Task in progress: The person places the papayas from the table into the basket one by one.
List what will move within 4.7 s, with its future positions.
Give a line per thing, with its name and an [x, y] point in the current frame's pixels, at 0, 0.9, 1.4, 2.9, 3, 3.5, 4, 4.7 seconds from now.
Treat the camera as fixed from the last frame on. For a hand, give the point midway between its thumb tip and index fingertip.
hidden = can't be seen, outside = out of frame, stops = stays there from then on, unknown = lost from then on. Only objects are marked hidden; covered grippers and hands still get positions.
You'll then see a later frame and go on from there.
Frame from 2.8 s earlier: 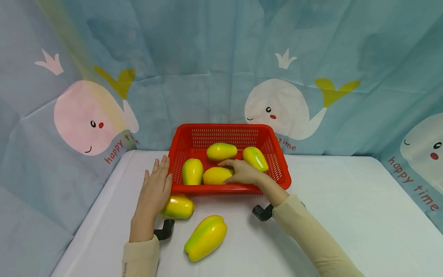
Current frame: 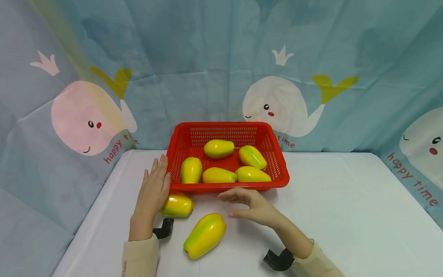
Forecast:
yellow-green papaya: [205, 235] [205, 235] [205, 235] [206, 229] [207, 227] [209, 224] [212, 219] [217, 210]
right hand: [218, 206] [208, 227] [206, 227] [206, 223] [206, 222] [209, 216] [212, 211] [218, 203]

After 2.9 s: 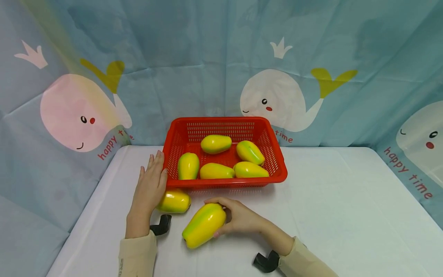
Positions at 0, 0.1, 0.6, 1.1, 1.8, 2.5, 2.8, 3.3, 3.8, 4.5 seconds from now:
yellow-green papaya: [204, 225] [205, 224] [207, 221] [210, 216] [214, 207] [224, 191] [226, 179] [226, 155] [222, 138] [222, 120]
right hand: [204, 220] [204, 219] [206, 213] [210, 208] [216, 200] [227, 185] [229, 174] [229, 151] [225, 131] [224, 116]

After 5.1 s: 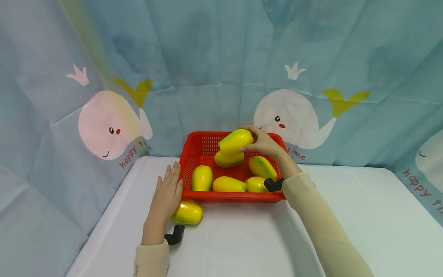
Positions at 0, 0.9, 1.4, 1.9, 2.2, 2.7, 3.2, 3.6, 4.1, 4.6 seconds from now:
yellow-green papaya: [236, 142] [239, 165] stops
right hand: [235, 139] [236, 162] [237, 162] [237, 159] [237, 155] [236, 148] [238, 167] [232, 186] [219, 208] [205, 217]

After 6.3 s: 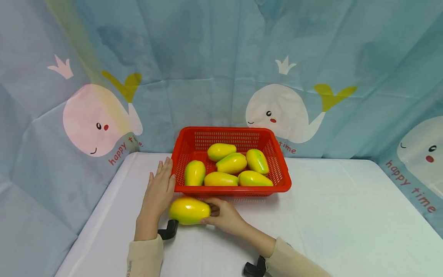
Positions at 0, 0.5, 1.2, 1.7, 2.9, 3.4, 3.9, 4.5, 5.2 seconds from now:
yellow-green papaya: [190, 211] [206, 215] [227, 212] [231, 206] [220, 162] [217, 151] [216, 149] [216, 153] [216, 156]
right hand: [196, 213] [212, 216] [235, 212] [241, 206] [228, 162] [225, 152] [223, 149] [220, 151] [218, 155]

